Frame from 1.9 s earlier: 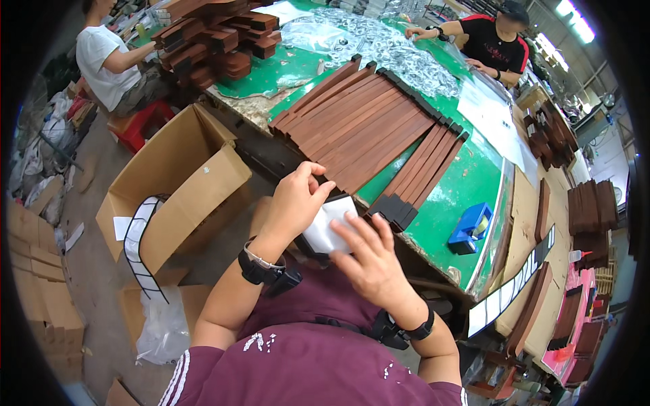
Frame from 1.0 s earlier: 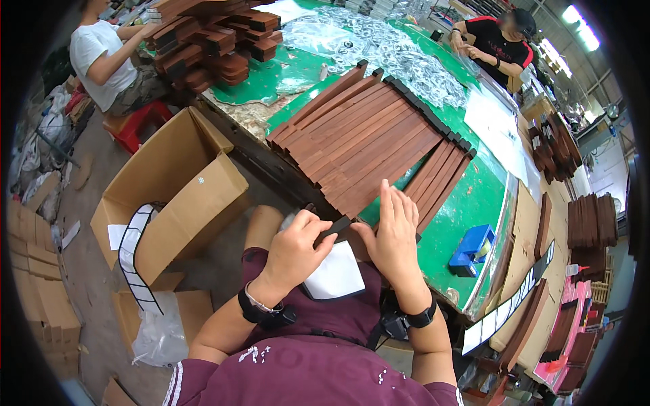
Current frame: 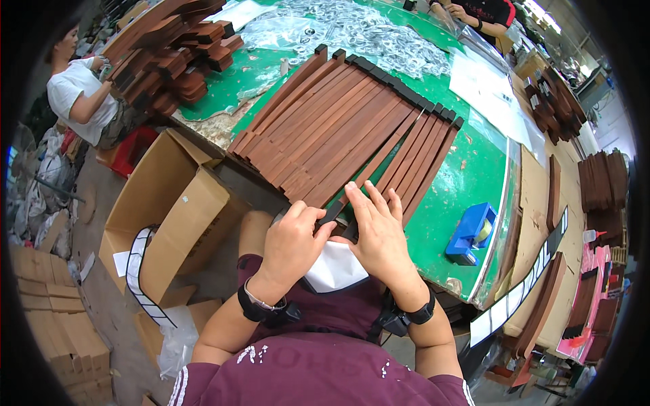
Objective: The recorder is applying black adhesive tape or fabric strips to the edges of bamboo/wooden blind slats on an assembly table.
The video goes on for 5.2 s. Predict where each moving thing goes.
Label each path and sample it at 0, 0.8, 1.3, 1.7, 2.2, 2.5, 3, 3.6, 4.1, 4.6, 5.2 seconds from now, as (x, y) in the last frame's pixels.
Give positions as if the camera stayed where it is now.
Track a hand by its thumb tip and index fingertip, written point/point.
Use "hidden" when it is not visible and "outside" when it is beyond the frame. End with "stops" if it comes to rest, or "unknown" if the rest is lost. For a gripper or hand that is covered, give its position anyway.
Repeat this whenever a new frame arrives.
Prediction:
white backing strip with black adhesive pads: (333, 268) (333, 268) (333, 268) (333, 268) (333, 268) (333, 268) (302, 252) (351, 222) (350, 226) (334, 226) (316, 278)
brown wooden slat: (382, 154) (384, 153) (384, 152) (385, 152) (389, 150) (396, 155) stops
left hand: (330, 226)/(320, 217) (328, 225)/(322, 216) (332, 227)/(322, 217) (328, 227)/(320, 220) (324, 230)/(316, 220) (296, 217)/(284, 205) (290, 194)/(292, 180) (312, 238)/(319, 225) (308, 234)/(314, 216) (308, 217)/(312, 210) (302, 234)/(308, 219)
right hand: (336, 238)/(351, 186) (334, 239)/(350, 188) (334, 235)/(333, 199) unknown

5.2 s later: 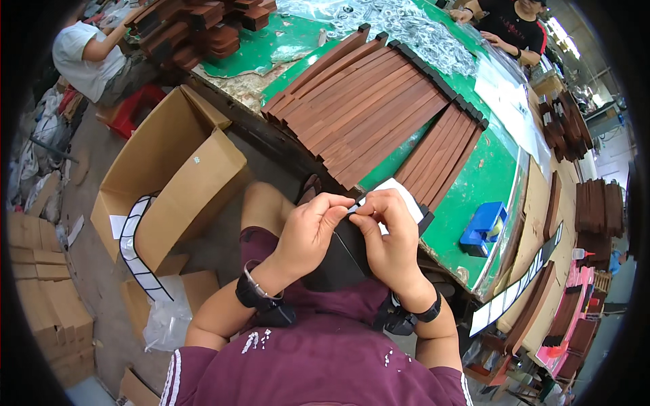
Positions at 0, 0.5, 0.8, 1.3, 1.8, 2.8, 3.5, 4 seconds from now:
brown wooden slat: (398, 138) (398, 138) (398, 138) (401, 136) (411, 135) stops
black adhesive pad: (354, 207) (360, 209) (356, 201) (348, 192) (363, 184) (360, 186) stops
left hand: (343, 207)/(346, 193) (354, 218)/(352, 194) (353, 215)/(349, 201) (345, 205)/(339, 191) (358, 200)/(350, 186) (356, 197)/(350, 185) (352, 199)/(344, 191) (352, 202)/(346, 187)
right hand: (353, 217)/(364, 211) (373, 198)/(378, 192) (366, 198)/(372, 180) (355, 201)/(372, 168) (359, 207)/(383, 154) (362, 206)/(371, 158) (361, 207)/(366, 164) (357, 203)/(369, 159)

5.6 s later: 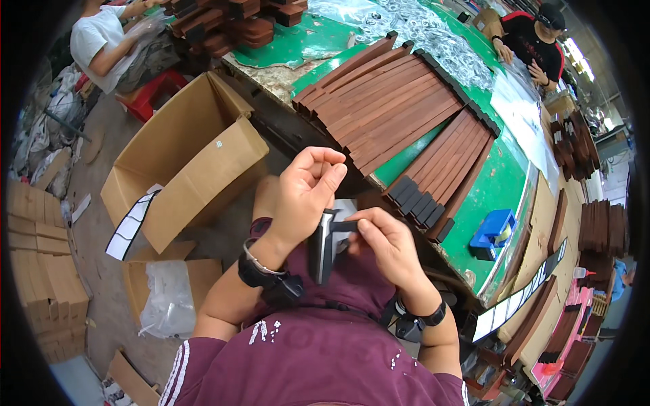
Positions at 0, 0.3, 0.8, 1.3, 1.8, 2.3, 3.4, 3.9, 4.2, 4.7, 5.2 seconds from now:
white backing strip with black adhesive pads: (324, 247) (346, 242) (346, 242) (346, 242) (346, 242) (346, 242) (346, 242) (346, 242) (325, 232) (318, 245) (354, 232)
brown wooden slat: (408, 139) (408, 139) (408, 139) (424, 137) (424, 134) (424, 134) (424, 135) (433, 137) stops
black adhesive pad: (344, 226) (367, 202) (354, 185) (376, 176) (381, 171) (382, 170) (374, 177) (383, 180) (389, 182) stops
black adhesive pad: hidden hidden hidden hidden hidden hidden hidden hidden (335, 230) (328, 234) (344, 206)
left hand: (341, 167)/(341, 160) (356, 216)/(361, 196) (347, 196)/(346, 185) (370, 192)/(363, 178) (372, 188)/(364, 176) (371, 186)/(364, 176) (369, 189)/(363, 177) (356, 183)/(347, 164) (342, 161)/(330, 147) (339, 165)/(335, 157) (314, 163)/(312, 159)
right hand: (360, 223)/(347, 221) (385, 212)/(375, 201) (383, 204)/(388, 164) (383, 194)/(399, 153) unknown

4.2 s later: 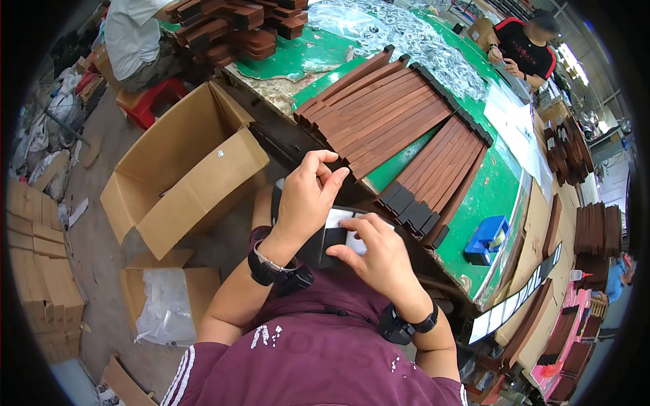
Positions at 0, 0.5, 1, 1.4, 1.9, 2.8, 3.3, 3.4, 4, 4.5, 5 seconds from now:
white backing strip with black adhesive pads: (325, 240) (319, 252) (354, 240) stops
brown wooden slat: (402, 142) (402, 142) (402, 142) (402, 142) (420, 143) (421, 139) (421, 139) (421, 139) (417, 140) (419, 139) (424, 146)
black adhesive pad: (336, 238) (329, 241) (345, 214) (352, 205) (363, 195) (370, 181) (366, 184) (365, 184) (363, 182) (363, 187) (381, 193)
left hand: (343, 172)/(332, 158) (341, 175)/(337, 168) (316, 173)/(314, 169) (343, 213)/(350, 208) (362, 204)/(358, 196) (368, 190)/(360, 181) (365, 192)/(361, 181) (366, 193)/(361, 181) (363, 194)/(357, 185) (363, 196)/(358, 181) (330, 176)/(325, 160)
right hand: (331, 251)/(348, 228) (328, 239)/(323, 238) (364, 221)/(358, 212) (368, 210)/(359, 200) (387, 187)/(389, 173) (385, 186)/(388, 166) (382, 191)/(378, 166) (381, 192)/(375, 167) (379, 191)/(376, 166) (378, 194)/(373, 172) (366, 198)/(385, 185)

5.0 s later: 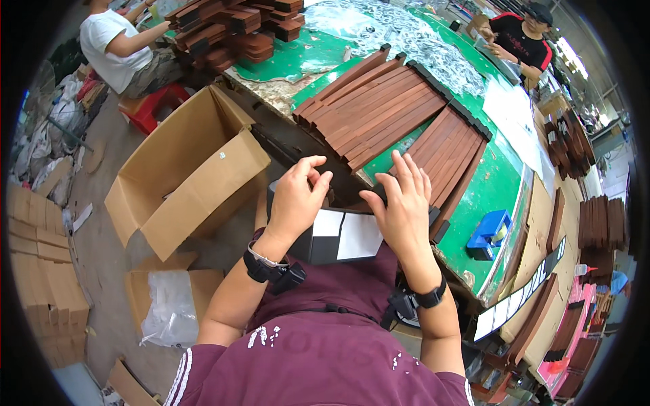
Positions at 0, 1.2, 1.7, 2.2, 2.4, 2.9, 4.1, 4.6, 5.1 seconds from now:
white backing strip with black adhesive pads: (325, 235) (313, 233) (348, 225) stops
brown wooden slat: (397, 133) (397, 133) (397, 133) (397, 133) (412, 136) (412, 130) (411, 130) (411, 130) (421, 131)
black adhesive pad: hidden (317, 250) (356, 200) (348, 175) (364, 181) (370, 167) (364, 169) (361, 171) (372, 182)
left hand: (328, 175)/(322, 159) (319, 163)/(318, 153) (342, 211)/(352, 192) (342, 187)/(339, 175) (360, 194)/(355, 182) (363, 182)/(357, 170) (359, 178)/(354, 169) (358, 182)/(350, 171) (362, 182)/(359, 178)
right hand: (364, 195)/(383, 182) (313, 255)/(329, 241) (355, 211)/(370, 195) (378, 173)/(385, 141) (382, 180)/(388, 150) (380, 179)/(389, 151) (380, 183)/(369, 157) (383, 181)/(369, 157) (376, 169)/(382, 166)

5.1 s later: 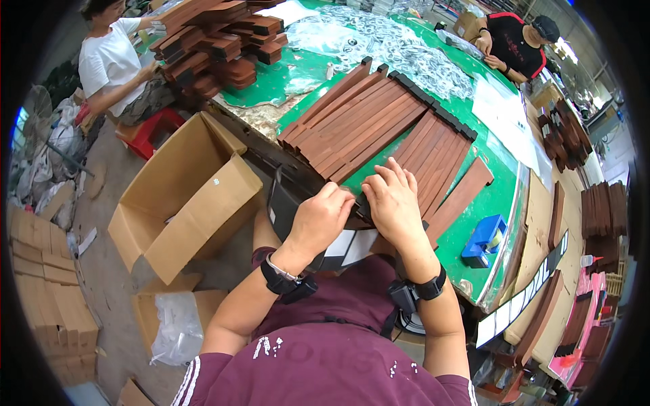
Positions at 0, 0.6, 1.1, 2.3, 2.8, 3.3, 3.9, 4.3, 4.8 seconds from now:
white backing strip with black adhesive pads: (335, 249) (312, 241) (306, 248) (329, 253) stops
brown wooden slat: (381, 141) (381, 141) (381, 141) (381, 141) (396, 142) stops
black adhesive pad: hidden (317, 255) (312, 252) (330, 199) (352, 187) (353, 184) (348, 187) (346, 190) (356, 199)
left hand: (350, 201)/(347, 197) (315, 169)/(309, 162) (306, 171)/(305, 166) (329, 210)/(328, 200) (350, 200)/(342, 187) (349, 197)/(341, 188) (346, 199)/(338, 189) (347, 202)/(338, 191) (350, 209)/(345, 198)
right hand: (364, 187)/(370, 182) (312, 266)/(326, 245) (306, 251)/(306, 255) (362, 186)/(357, 172) (373, 188)/(368, 167) unknown

